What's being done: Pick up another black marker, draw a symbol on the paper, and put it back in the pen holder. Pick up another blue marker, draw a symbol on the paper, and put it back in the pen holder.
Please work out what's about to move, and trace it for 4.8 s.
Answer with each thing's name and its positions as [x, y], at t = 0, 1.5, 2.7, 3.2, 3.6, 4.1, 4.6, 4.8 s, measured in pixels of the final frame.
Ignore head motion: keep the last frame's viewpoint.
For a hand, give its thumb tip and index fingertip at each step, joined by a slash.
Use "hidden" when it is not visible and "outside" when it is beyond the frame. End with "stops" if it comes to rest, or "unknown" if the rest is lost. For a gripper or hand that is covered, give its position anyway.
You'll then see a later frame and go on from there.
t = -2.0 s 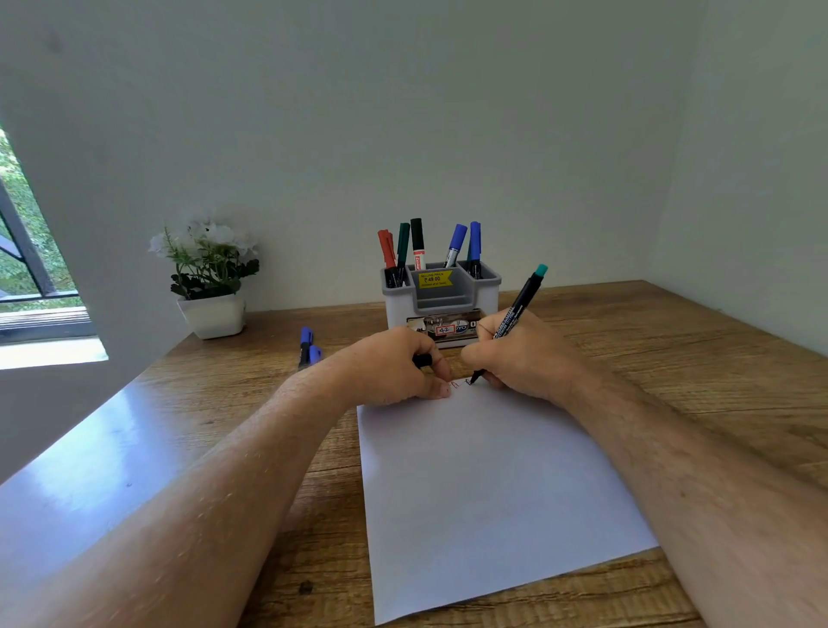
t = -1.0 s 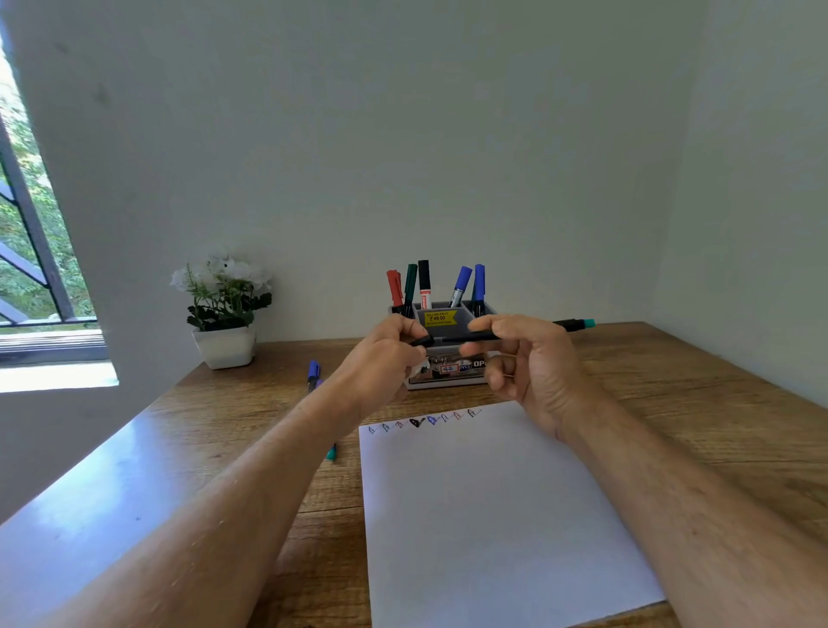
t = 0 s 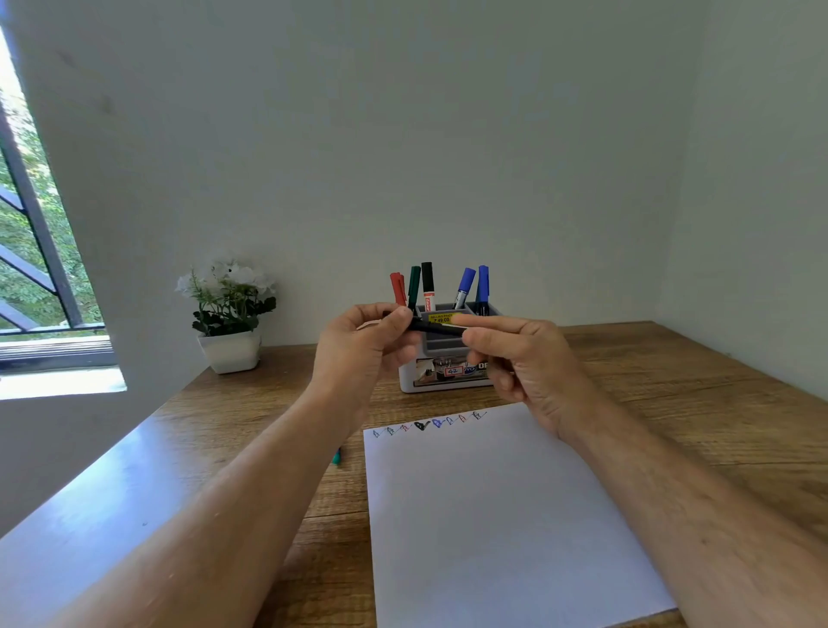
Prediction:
black marker with teal end: [450, 330] [398, 272] [404, 299] stops
blue marker with teal end: [336, 456] [336, 456] [336, 456] [328, 439] [336, 435] [349, 374] [408, 323] [431, 322]
black marker cap: [406, 321] [371, 237] [402, 279] stops
blue marker cap: [327, 393] [327, 393] [327, 393] [340, 368] [350, 348] [363, 325] [401, 278] [416, 288]
left hand: [404, 313]/[401, 314] [387, 250]/[359, 220] [357, 302]/[347, 306] [351, 410]/[325, 385] [364, 409]/[336, 387] [366, 347]/[356, 346] [426, 300]/[386, 249] [441, 305]/[408, 268]
right hand: [463, 332]/[452, 322] [448, 327]/[456, 361] [439, 338]/[455, 383] [440, 341]/[453, 385] [437, 342]/[446, 385] [437, 347]/[448, 384] [435, 334]/[436, 330] [447, 348]/[435, 317]

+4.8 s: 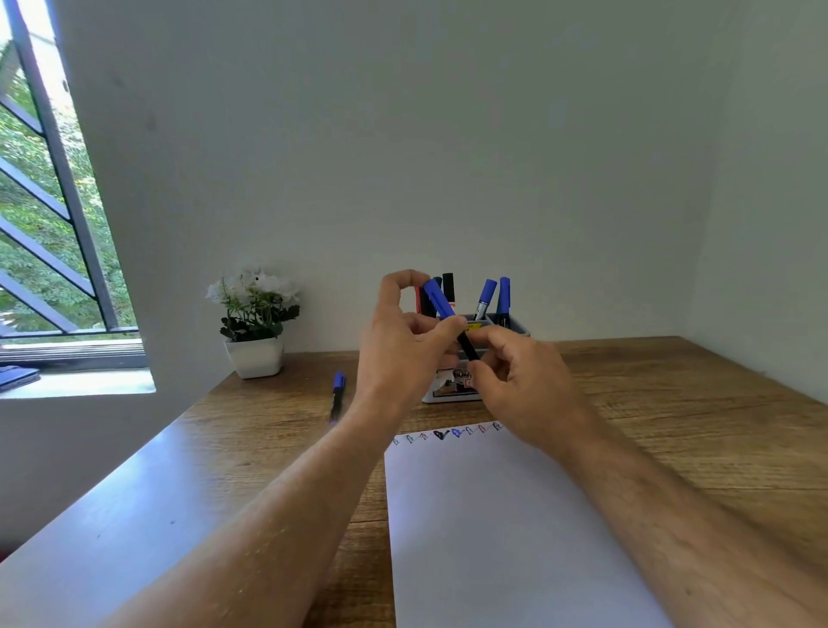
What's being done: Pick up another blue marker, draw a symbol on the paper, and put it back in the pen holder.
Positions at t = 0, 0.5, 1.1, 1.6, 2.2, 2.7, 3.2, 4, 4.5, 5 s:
blue marker with teal end: [459, 334] [472, 344] [495, 346] [506, 314] [573, 375] [561, 385] [565, 382] [564, 377] [568, 355] [542, 358]
blue marker cap: [439, 299] [449, 328] [445, 325] [425, 305] [462, 379] [469, 408] [470, 407] [469, 409] [466, 366] [474, 367]
left hand: [463, 316]/[431, 280] [463, 318]/[453, 315] [434, 312]/[430, 317] [415, 299]/[444, 291] [500, 424]/[483, 388] [493, 442]/[493, 432] [492, 442]/[493, 431] [490, 440]/[493, 430] [451, 371]/[468, 367] [464, 370]/[479, 366]
right hand: [468, 360]/[456, 329] [470, 338]/[458, 351] [478, 345]/[480, 358] [505, 319]/[497, 303] [509, 371]/[513, 387] [510, 407]/[530, 418] [512, 405]/[536, 413] [516, 396]/[539, 406] [515, 358]/[507, 359] [519, 349]/[520, 356]

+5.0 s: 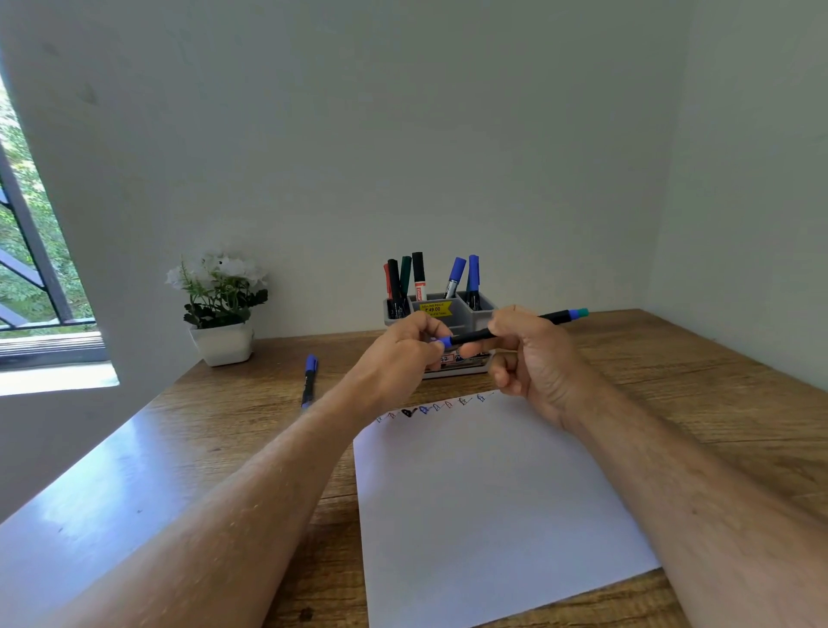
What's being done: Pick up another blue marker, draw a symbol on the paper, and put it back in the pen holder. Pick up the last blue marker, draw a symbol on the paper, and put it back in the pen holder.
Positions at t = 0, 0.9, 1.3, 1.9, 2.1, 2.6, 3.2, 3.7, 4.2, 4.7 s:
blue marker with teal end: [507, 330] [446, 323] [436, 326] [437, 304] [452, 266] [468, 256] [465, 280] stops
blue marker with teal end: [308, 385] [308, 385] [308, 385] [308, 385] [308, 385] [308, 385] [308, 385] [314, 387] [320, 389] [324, 391]
blue marker cap: [442, 343] [405, 310] [396, 310] [398, 277] [428, 237] [466, 252] [464, 269] stops
blue marker cap: [310, 364] [310, 364] [310, 364] [310, 364] [310, 364] [310, 364] [310, 364] [317, 362] [325, 361] [331, 359]
left hand: [434, 346]/[448, 342] [389, 298]/[389, 299] [391, 303]/[384, 297] [416, 277]/[392, 246] [441, 246]/[430, 206] [471, 264]/[464, 232] [432, 269]/[432, 267] [352, 343]/[344, 336] [321, 373]/[317, 359] [331, 368]/[317, 361]
right hand: [486, 324]/[488, 330] [460, 336]/[462, 321] [456, 329]/[455, 338] [490, 304]/[482, 332] [516, 313]/[508, 324] [492, 307]/[490, 320] [468, 320]/[468, 331] [447, 338]/[452, 352] [440, 345]/[447, 358] [440, 345]/[447, 358]

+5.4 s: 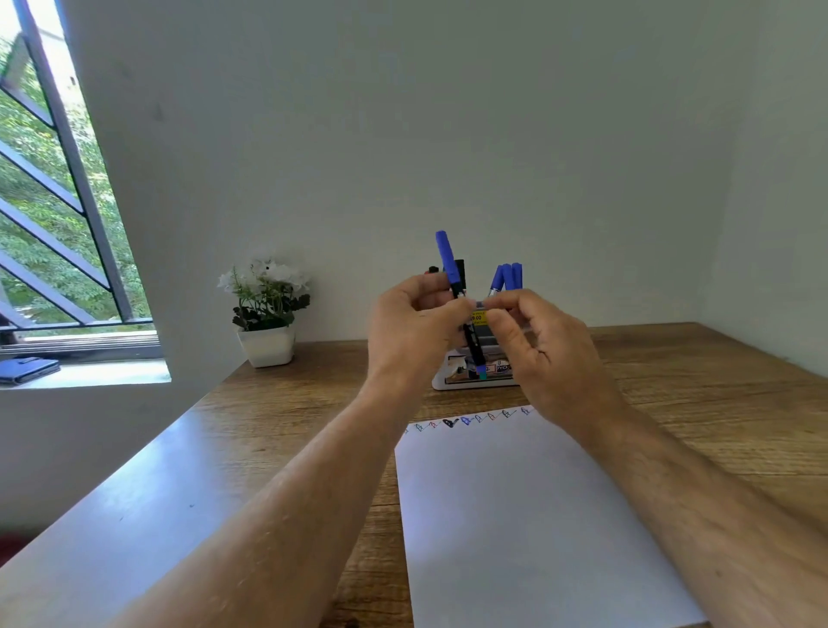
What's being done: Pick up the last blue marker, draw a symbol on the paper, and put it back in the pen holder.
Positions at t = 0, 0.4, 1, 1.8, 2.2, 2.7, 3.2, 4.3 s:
blue marker with teal end: [462, 307] [480, 308] [498, 328] [521, 305] [550, 293] [603, 352] [591, 365] [594, 362]
blue marker cap: [448, 258] [453, 273] [467, 309] [437, 301] [442, 302] [502, 380] [497, 397] [496, 398]
left hand: [470, 303]/[459, 281] [476, 301]/[473, 295] [472, 299]/[465, 302] [440, 299]/[428, 297] [435, 316]/[467, 302] [536, 415]/[523, 389] [531, 425]/[524, 408] [531, 424]/[527, 409]
right hand: [492, 308]/[483, 301] [488, 332]/[485, 317] [483, 327]/[471, 325] [513, 306]/[502, 313] [550, 294]/[536, 276] [545, 353]/[544, 361] [541, 384]/[561, 397] [545, 380]/[566, 390]

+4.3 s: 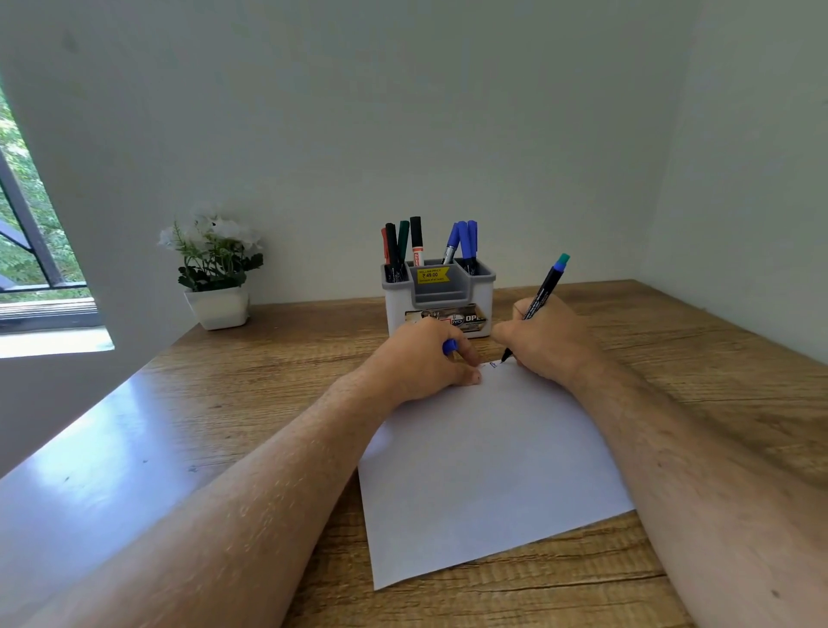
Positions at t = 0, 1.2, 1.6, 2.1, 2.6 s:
blue marker with teal end: [536, 307] [502, 295] [459, 282] [441, 291] [430, 295]
blue marker cap: [449, 347] [444, 312] [414, 277] [404, 275] [396, 275]
left hand: [482, 371]/[478, 358] [451, 312]/[455, 302] [418, 269]/[400, 268] [408, 266]/[391, 260] [417, 277]/[379, 252]
right hand: [496, 331]/[514, 339] [473, 292]/[483, 297] [482, 285]/[470, 281] [464, 300]/[463, 301] [456, 295]/[456, 307]

